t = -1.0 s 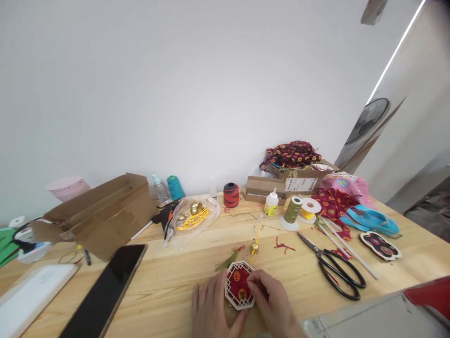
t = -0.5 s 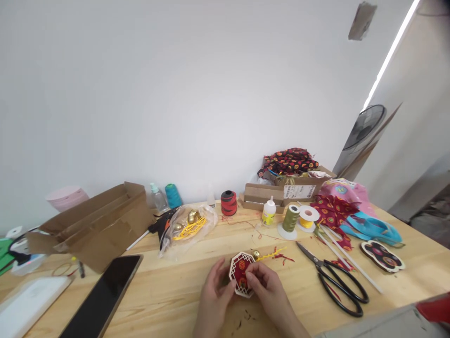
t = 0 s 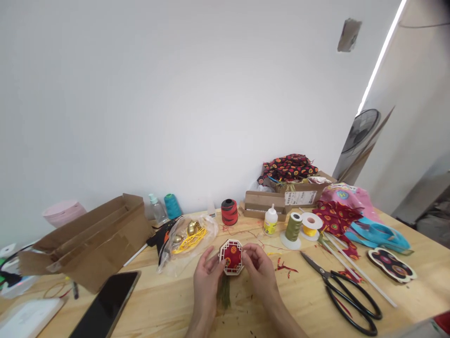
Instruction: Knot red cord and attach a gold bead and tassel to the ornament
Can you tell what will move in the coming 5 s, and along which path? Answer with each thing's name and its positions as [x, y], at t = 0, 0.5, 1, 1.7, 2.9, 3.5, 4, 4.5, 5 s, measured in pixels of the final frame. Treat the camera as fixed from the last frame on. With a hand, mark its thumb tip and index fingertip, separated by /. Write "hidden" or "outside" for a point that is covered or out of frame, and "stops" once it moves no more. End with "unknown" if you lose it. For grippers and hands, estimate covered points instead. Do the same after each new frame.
octagonal wooden ornament with red fabric: [231, 257] [235, 244] [236, 247] [236, 248] [230, 253] [229, 252] [229, 251] [227, 253] [233, 260]
red cord: [237, 260] [233, 241] [234, 243] [234, 244] hidden hidden hidden hidden hidden
left hand: [226, 255]/[213, 244] [227, 245]/[217, 231] [228, 245]/[218, 233] [229, 247]/[219, 234] [226, 248]/[220, 239] [226, 251]/[220, 241] [227, 252]/[222, 241] [228, 251]/[223, 237] [230, 252]/[229, 240]
right hand: [242, 250]/[242, 248] [234, 249]/[231, 244] [234, 249]/[231, 243] [235, 249]/[230, 245] [233, 251]/[230, 255] [233, 252]/[229, 255] [232, 250]/[228, 255] [230, 247]/[229, 238] [236, 251]/[236, 248]

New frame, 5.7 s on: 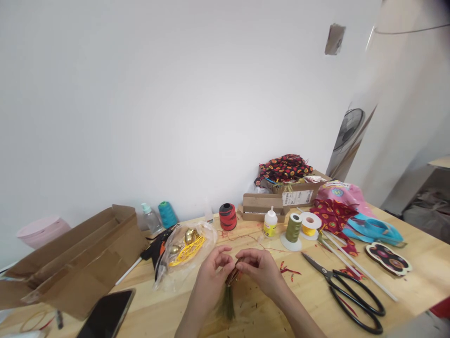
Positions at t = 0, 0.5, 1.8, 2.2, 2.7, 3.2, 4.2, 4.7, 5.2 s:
octagonal wooden ornament with red fabric: [233, 272] [232, 271] [246, 267] [245, 282] [242, 290] [263, 317] [251, 293] [254, 284] [253, 287]
red cord: hidden [234, 265] [241, 246] [242, 257] [244, 270] [247, 258] [250, 312] [253, 302] [253, 295]
left hand: [235, 259]/[232, 249] [237, 281]/[232, 257] [226, 236]/[228, 237] [238, 291]/[236, 298] [237, 273]/[237, 253] [254, 274]/[259, 287] [248, 312]/[257, 314] [248, 280]/[245, 282] [250, 301]/[254, 299]
right hand: [235, 264]/[235, 260] [235, 261]/[234, 257] [262, 255]/[251, 259] [256, 284]/[251, 277] [240, 279]/[239, 294] [241, 256]/[240, 271] [255, 330]/[246, 327] [260, 317]/[257, 316] [257, 305]/[251, 302]

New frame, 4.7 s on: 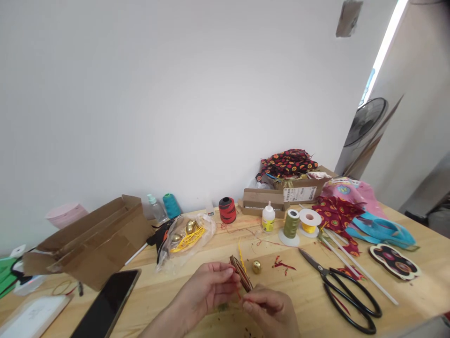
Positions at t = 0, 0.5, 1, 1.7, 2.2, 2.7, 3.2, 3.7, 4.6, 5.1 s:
octagonal wooden ornament with red fabric: [242, 274] [241, 277] [241, 273] [251, 285] [254, 293] [244, 269] [240, 265] [242, 262] [247, 280] [250, 273]
red cord: [239, 290] [240, 284] [241, 270] [245, 261] [246, 263] [239, 259] [237, 256] [239, 258] [243, 256] [248, 251]
left hand: [236, 270]/[234, 272] [237, 289]/[241, 288] [236, 264]/[244, 268] [246, 267]/[250, 270] [252, 274]/[251, 278] [248, 262]/[247, 266] [242, 259]/[242, 265] [247, 262]/[247, 269] [242, 254]/[241, 254] [250, 261]/[251, 258]
right hand: [244, 305]/[242, 303] [243, 293]/[237, 290] [245, 271]/[242, 274] [246, 261]/[247, 264] [241, 266]/[244, 264] [244, 270]/[240, 261] [247, 264]/[236, 264] [247, 262]/[240, 267] [247, 255]/[245, 260] [248, 253]/[249, 258]

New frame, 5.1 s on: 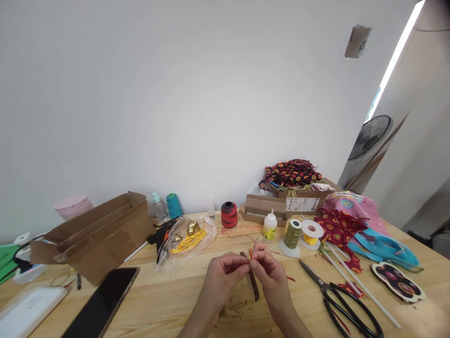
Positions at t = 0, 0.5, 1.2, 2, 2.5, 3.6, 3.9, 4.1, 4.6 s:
octagonal wooden ornament with red fabric: [252, 279] [246, 282] [247, 287] [246, 284] [250, 318] [262, 317] [273, 314] [274, 312] [257, 297]
red cord: [250, 256] [254, 255] [245, 243] [245, 252] [250, 289] [261, 287] [273, 268] [272, 261] [237, 245]
gold bell bead: [260, 268] [260, 268] [260, 268] [260, 268] [260, 268] [260, 268] [260, 268] [259, 264] [223, 256]
left hand: [252, 266]/[253, 264] [247, 269]/[249, 270] [252, 271]/[251, 262] [244, 266]/[250, 256] [251, 264]/[255, 268] [259, 280]/[254, 290] [260, 268]/[258, 252] [263, 270]/[263, 264] [227, 260]/[226, 253]
right hand: [251, 259]/[251, 264] [259, 250]/[258, 256] [246, 223]/[247, 227] [244, 242]/[246, 249] [247, 268]/[246, 276] [259, 289]/[253, 290] [273, 273]/[269, 272] [273, 265]/[268, 265] [240, 247]/[238, 254]

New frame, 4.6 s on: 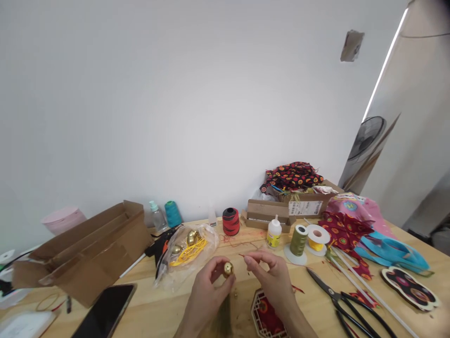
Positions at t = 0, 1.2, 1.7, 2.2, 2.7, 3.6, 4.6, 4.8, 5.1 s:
octagonal wooden ornament with red fabric: [267, 315] [251, 302] stops
red cord: [243, 256] [234, 259] [231, 262] [235, 257] [237, 259] [235, 264] [235, 267] [236, 267] [239, 266]
gold bell bead: [228, 269] [225, 264] [221, 265] [224, 263] [226, 261] [229, 264] [229, 267] [232, 264] [235, 261]
left hand: [233, 273]/[231, 265] [234, 257]/[236, 263] [232, 260]/[230, 269] [233, 257]/[234, 256] [232, 265]/[226, 256] [235, 268]/[232, 258] [235, 267]/[229, 247] [227, 259]/[228, 249] [227, 261]/[233, 259]
right hand: [246, 259]/[244, 266] [235, 261]/[234, 269] [232, 264]/[229, 267] [236, 259]/[232, 259] [242, 259]/[238, 264] [239, 263]/[236, 267] [234, 275]/[227, 263] [236, 270]/[228, 256] [236, 266]/[232, 255]

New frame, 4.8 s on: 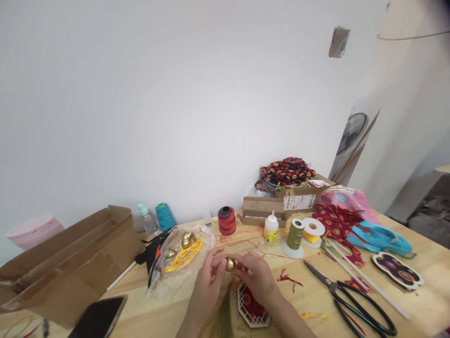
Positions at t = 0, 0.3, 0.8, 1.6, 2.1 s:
left hand: [225, 260]/[225, 249] [225, 262]/[231, 260] [232, 267]/[241, 267] [235, 266]/[240, 276] unknown
right hand: [234, 270]/[226, 257] [234, 266]/[230, 255] [236, 271]/[232, 261] [237, 269]/[229, 263] [238, 274]/[229, 268]

